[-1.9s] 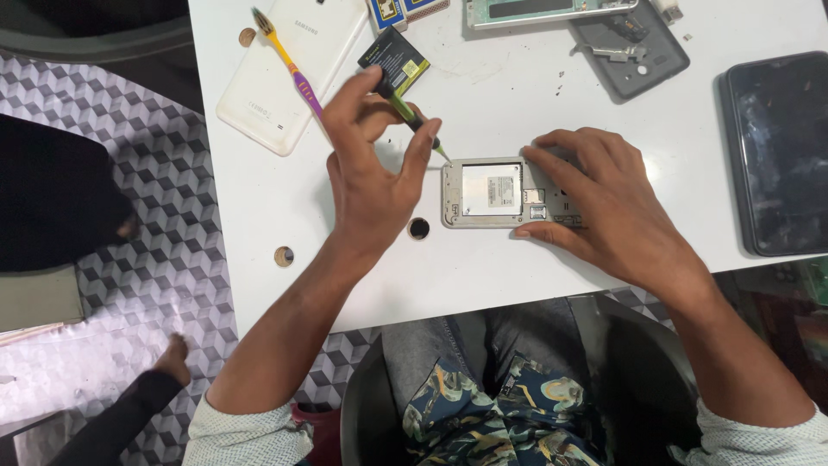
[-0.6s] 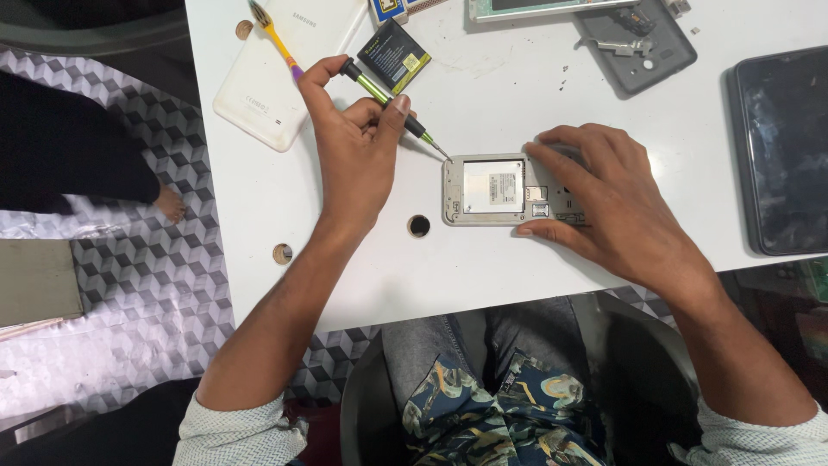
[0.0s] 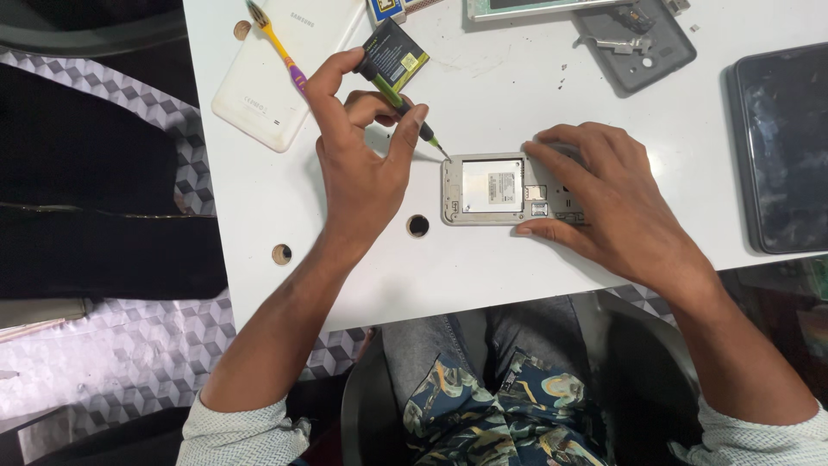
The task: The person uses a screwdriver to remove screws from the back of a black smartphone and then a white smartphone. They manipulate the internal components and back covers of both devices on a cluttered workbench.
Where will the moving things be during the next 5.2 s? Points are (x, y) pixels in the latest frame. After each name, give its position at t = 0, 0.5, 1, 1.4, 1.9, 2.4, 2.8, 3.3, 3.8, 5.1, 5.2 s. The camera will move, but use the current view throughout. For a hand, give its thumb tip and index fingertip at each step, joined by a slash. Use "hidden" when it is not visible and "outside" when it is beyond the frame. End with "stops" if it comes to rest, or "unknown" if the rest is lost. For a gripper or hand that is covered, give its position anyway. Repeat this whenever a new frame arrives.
green and black screwdriver: (402, 107) (405, 108) (436, 122) (435, 122) (423, 121) (392, 110) (426, 154) (435, 153) (448, 152) (432, 154) (436, 156)
left hand: (420, 111)/(359, 67) (421, 115)/(362, 71) (447, 148)/(422, 90) (451, 146)/(420, 92) (450, 137)/(396, 92) (413, 127)/(351, 59) (449, 165)/(439, 153) (447, 165)/(441, 158) (449, 161)/(438, 158) (456, 167)/(448, 157) (455, 167)/(449, 156)

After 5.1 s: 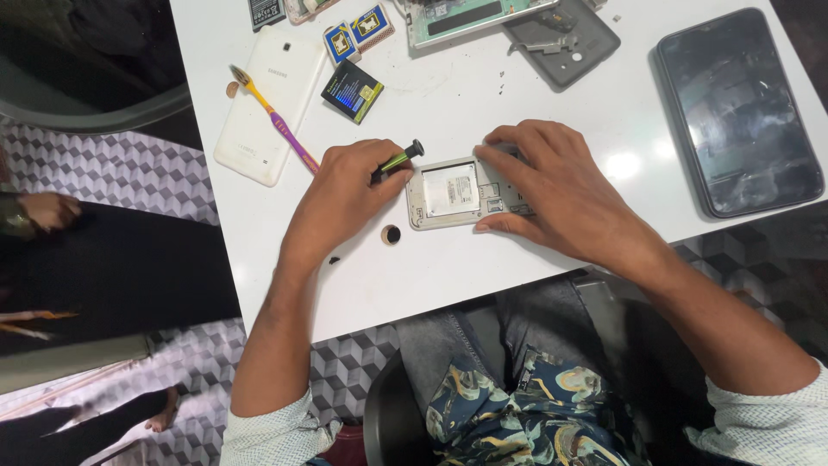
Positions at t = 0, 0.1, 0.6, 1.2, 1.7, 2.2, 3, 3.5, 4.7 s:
green and black screwdriver: (386, 167) (390, 168) (433, 118) (479, 63) (449, 52) (296, 134) (274, 124) (364, 184) (354, 165)
white smartphone without back cover: (477, 192) (476, 190) (479, 193) (481, 190) (478, 193) (459, 189) (455, 191) (456, 188) (440, 190)
left hand: (408, 176)/(402, 168) (407, 176)/(402, 167) (448, 122)/(438, 115) (504, 64)/(491, 62) (471, 54)/(458, 60) (304, 139)/(315, 113) (286, 126)/(283, 98) (395, 200)/(397, 178) (385, 169)/(399, 162)
right hand: (480, 236)/(481, 152) (480, 236)/(481, 152) (480, 235)/(483, 153) (480, 234)/(488, 150) (479, 237)/(484, 153) (507, 231)/(513, 129) (508, 220)/(497, 144) (508, 216)/(497, 145) (500, 229)/(500, 151)

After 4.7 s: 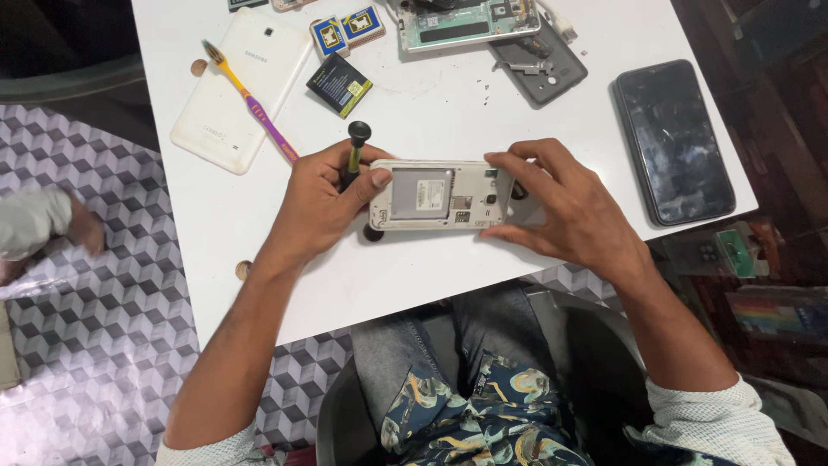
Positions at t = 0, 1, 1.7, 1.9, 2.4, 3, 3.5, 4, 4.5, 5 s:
green and black screwdriver: (352, 166) (376, 240) (370, 200) (368, 171) (350, 147) (341, 148) stops
white smartphone without back cover: (437, 195) (444, 191) (446, 189) (461, 180) (486, 146) (474, 171) (474, 175) (473, 172) (478, 178) (469, 182)
left hand: (387, 172)/(396, 166) (404, 192)/(391, 172) (405, 182)/(391, 165) (390, 176)/(368, 126) (354, 172)/(340, 150) (356, 171)/(336, 140) (351, 167)/(327, 136) (337, 148)/(325, 125) (411, 193)/(394, 127) (401, 183)/(391, 123)
right hand: (489, 235)/(496, 160) (489, 202)/(500, 182) (482, 195)/(481, 172) (496, 181)/(495, 154) (523, 150)/(524, 133) (531, 148)/(511, 147) (533, 148)/(509, 150) (533, 152)/(514, 148) (538, 160)/(514, 153) (544, 166)/(504, 161)

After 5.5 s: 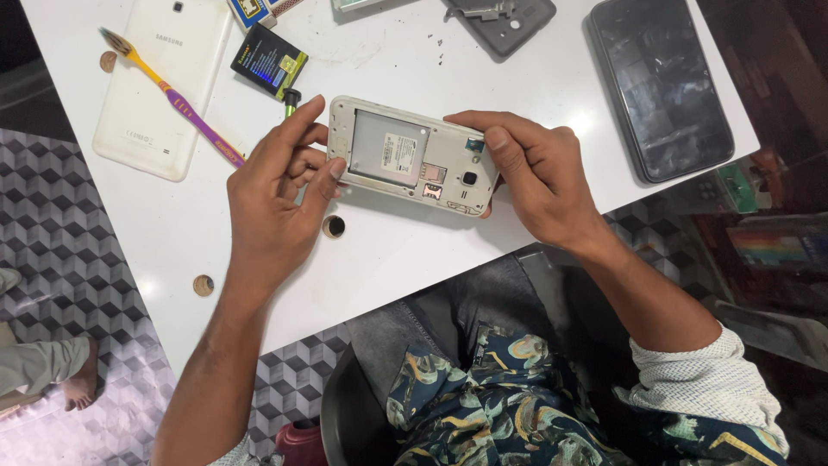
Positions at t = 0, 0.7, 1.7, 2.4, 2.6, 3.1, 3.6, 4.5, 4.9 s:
green and black screwdriver: (288, 123) (288, 123) (297, 161) (366, 192) (406, 203) (402, 221) (405, 223) (422, 230) (410, 216)
white smartphone without back cover: (413, 157) (392, 173) (391, 177) (398, 178) (392, 183) stops
left hand: (337, 163)/(316, 103) (291, 154)/(254, 117) (305, 173)/(208, 134) (378, 203)/(323, 167) (413, 219)/(377, 178) (414, 229)/(381, 193) (414, 229)/(393, 190) (426, 232)/(430, 183) (443, 217)/(395, 160)
right hand: (487, 134)/(450, 129) (449, 166)/(431, 158) (445, 172)/(442, 151) (440, 249)/(459, 161) (440, 247)/(453, 161) (440, 247)/(448, 161) stops

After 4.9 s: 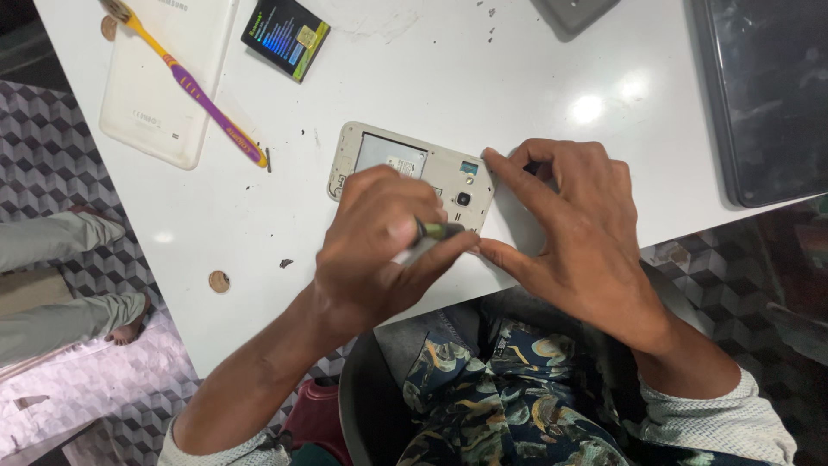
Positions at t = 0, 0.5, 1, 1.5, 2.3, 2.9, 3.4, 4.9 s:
green and black screwdriver: (437, 230) (447, 250) (445, 240) (434, 234) (433, 254) (435, 256) (451, 270) (455, 263)
left hand: (479, 242)/(419, 205) (470, 249)/(453, 221) (456, 250)/(444, 230) (464, 261)/(413, 221) (482, 258)/(461, 238) (472, 259)/(446, 246) (472, 279)/(446, 285) (477, 273)/(483, 262)

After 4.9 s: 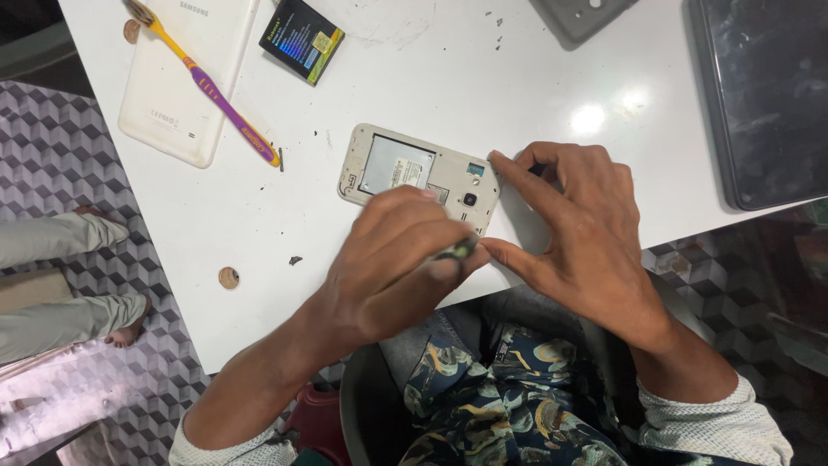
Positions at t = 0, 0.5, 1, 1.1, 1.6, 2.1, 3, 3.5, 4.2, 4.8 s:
green and black screwdriver: (459, 252) (472, 256) (468, 246) (458, 254) (474, 263) (446, 239) (445, 237) (446, 237) (454, 245) (442, 247)
left hand: (480, 266)/(487, 247) (477, 269)/(486, 250) (460, 251)/(472, 243) (496, 259)/(484, 247) (478, 281)/(484, 265) (480, 254)/(443, 227) (482, 255)/(436, 229) (488, 251)/(441, 226) (487, 251)/(458, 230) (475, 251)/(434, 236)

